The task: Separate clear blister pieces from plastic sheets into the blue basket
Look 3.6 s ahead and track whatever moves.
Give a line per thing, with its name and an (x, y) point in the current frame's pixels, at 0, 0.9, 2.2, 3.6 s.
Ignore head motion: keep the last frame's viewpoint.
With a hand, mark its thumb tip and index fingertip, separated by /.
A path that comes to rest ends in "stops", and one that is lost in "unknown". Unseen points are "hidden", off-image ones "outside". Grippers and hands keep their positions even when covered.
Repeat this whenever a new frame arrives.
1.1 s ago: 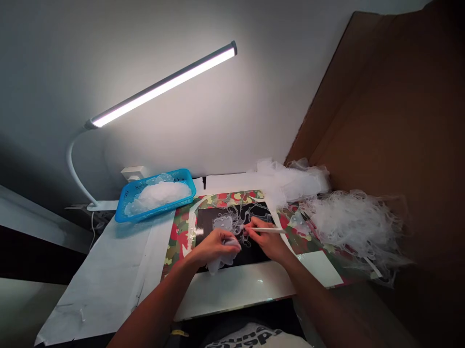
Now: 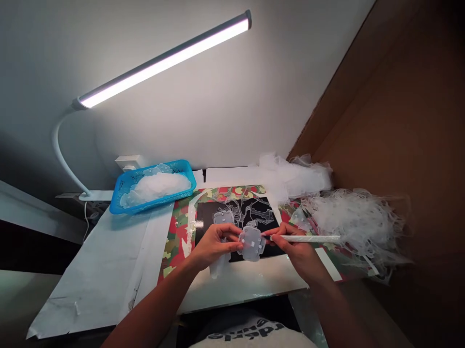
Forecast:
white craft knife: (305, 239) (251, 223) (235, 236) (293, 216)
clear plastic blister piece: (251, 244) (223, 226) (216, 229) (247, 213)
clear plastic blister sheet: (219, 264) (208, 244) hidden hidden
left hand: (246, 247)/(244, 240) (221, 226)/(218, 218) (207, 248)/(214, 237) (206, 246)/(212, 241)
right hand: (273, 234)/(276, 243) (232, 220)/(238, 226) (219, 235)/(224, 242) (264, 210)/(267, 219)

